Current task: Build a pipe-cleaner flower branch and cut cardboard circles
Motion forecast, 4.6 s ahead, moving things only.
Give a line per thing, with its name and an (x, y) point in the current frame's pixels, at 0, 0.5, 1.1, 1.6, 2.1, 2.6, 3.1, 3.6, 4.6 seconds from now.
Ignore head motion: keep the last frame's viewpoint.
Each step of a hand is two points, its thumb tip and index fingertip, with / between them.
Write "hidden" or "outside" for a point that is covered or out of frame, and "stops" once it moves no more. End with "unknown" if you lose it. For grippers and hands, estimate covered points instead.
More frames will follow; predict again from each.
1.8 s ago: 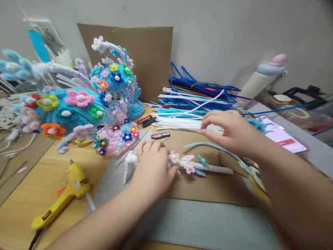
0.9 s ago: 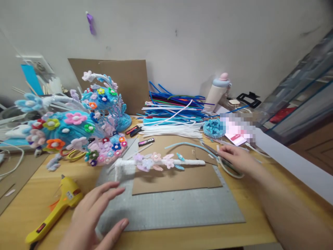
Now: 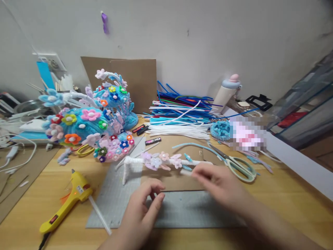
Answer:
white pipe cleaner: hidden hidden hidden (169, 120) (164, 112) (186, 200) (215, 214) (212, 209) (211, 208)
short pale pipe-cleaner scrap: (186, 173) (219, 141) hidden hidden hidden hidden hidden hidden hidden
left hand: (161, 195)/(164, 194) (155, 194)/(159, 195) (155, 194)/(159, 196) (158, 196)/(161, 199) (137, 189)/(139, 189) (155, 207)/(155, 214) (166, 210)/(170, 214) (163, 203)/(168, 204) (162, 203)/(168, 204)
right hand: (194, 175)/(195, 183) (220, 142)/(223, 148) (187, 131)/(188, 133) (178, 122)/(178, 121) (181, 112)/(179, 114) (215, 201)/(209, 204) (186, 217)/(187, 225) (181, 206)/(181, 213) (182, 205)/(177, 209)

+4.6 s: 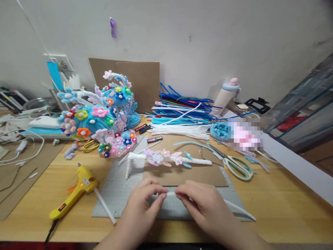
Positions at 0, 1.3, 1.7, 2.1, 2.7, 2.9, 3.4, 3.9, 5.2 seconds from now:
white pipe cleaner: (208, 198) (208, 198) (208, 198) (208, 194) (211, 189) (204, 197) (204, 198) (204, 199) (182, 214)
left hand: (163, 194)/(168, 195) (164, 198)/(167, 200) (163, 196)/(165, 200) (167, 190)/(167, 194) (166, 189)/(168, 194) (169, 196)/(172, 200) (170, 199)/(173, 202) (168, 198)/(171, 202) (171, 206)/(170, 211)
right hand: (182, 195)/(177, 199) (181, 197)/(177, 202) (180, 198)/(176, 202) (176, 201)/(174, 208) (178, 208)/(177, 216) (182, 192)/(176, 193) (182, 194)/(176, 197) (182, 194)/(177, 201) (184, 213)/(179, 209)

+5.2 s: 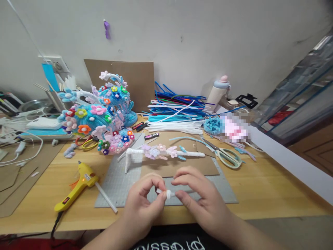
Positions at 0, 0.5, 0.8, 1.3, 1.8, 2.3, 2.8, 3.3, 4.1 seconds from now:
white pipe cleaner: (174, 194) (176, 216) (170, 220) (183, 235) (172, 231) (124, 143) (140, 164) outside outside
left hand: (165, 190)/(165, 193) (171, 245)/outside outside (172, 211)/(183, 208) (176, 179)/(169, 188) (167, 192)/(176, 192) (167, 208)/(174, 206) (180, 224)/(173, 232) (167, 204)/(170, 208)
right hand: (176, 193)/(172, 191) outside outside (183, 208)/(187, 208) (174, 180)/(177, 186) (175, 191)/(181, 191) (177, 208)/(183, 206) (186, 222)/(179, 234) (171, 207)/(179, 207)

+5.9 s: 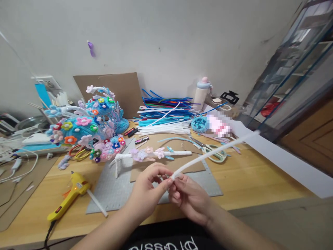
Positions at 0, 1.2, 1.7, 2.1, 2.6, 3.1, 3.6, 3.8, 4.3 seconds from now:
white pipe cleaner: (211, 153) (197, 163) (196, 158) (196, 158) (212, 161) (222, 168) (223, 157) (216, 148) (216, 148)
pale green scissors: (208, 151) (208, 151) (215, 146) (245, 168) (198, 193) (202, 187) (216, 176) (219, 175) (221, 171)
left hand: (172, 178)/(173, 177) (180, 176)/(174, 177) (176, 177)/(170, 175) (171, 168)/(167, 167) (181, 170)/(177, 170) (193, 169)/(187, 169) (205, 159)/(205, 157) (206, 159)/(206, 158) (209, 156)/(210, 154)
right hand: (173, 178)/(171, 180) (193, 169)/(189, 166) (212, 145)/(216, 147) (265, 189)/(221, 168) (193, 221)/(190, 193) (196, 200)/(192, 191) (212, 173)/(208, 185) (214, 171)/(210, 185) (210, 167)/(215, 182)

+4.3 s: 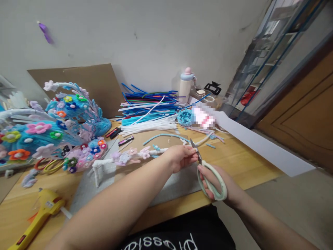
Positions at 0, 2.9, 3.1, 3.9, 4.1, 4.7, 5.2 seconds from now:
pale green scissors: (205, 170) (197, 154) stops
small white pipe-cleaner ball: hidden hidden hidden hidden hidden (118, 201) (125, 194)
left hand: (195, 152)/(194, 150) (100, 219)/(93, 219) (100, 218)/(94, 216) (97, 218)/(100, 220) (102, 213)/(102, 216) (122, 201)/(119, 200) (126, 194)/(126, 194)

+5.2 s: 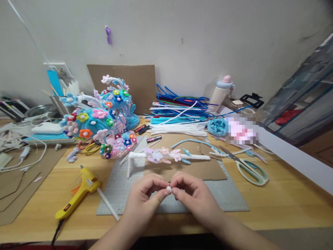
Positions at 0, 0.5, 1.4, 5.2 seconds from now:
small white pipe-cleaner ball: (169, 189) (170, 196) (172, 209) (178, 143)
left hand: (170, 190)/(169, 189) (169, 195)/(173, 195) (171, 208)/(168, 212) unknown
right hand: (171, 188)/(172, 191) (170, 197)/(170, 195) (172, 213)/(171, 210) (178, 144)/(181, 145)

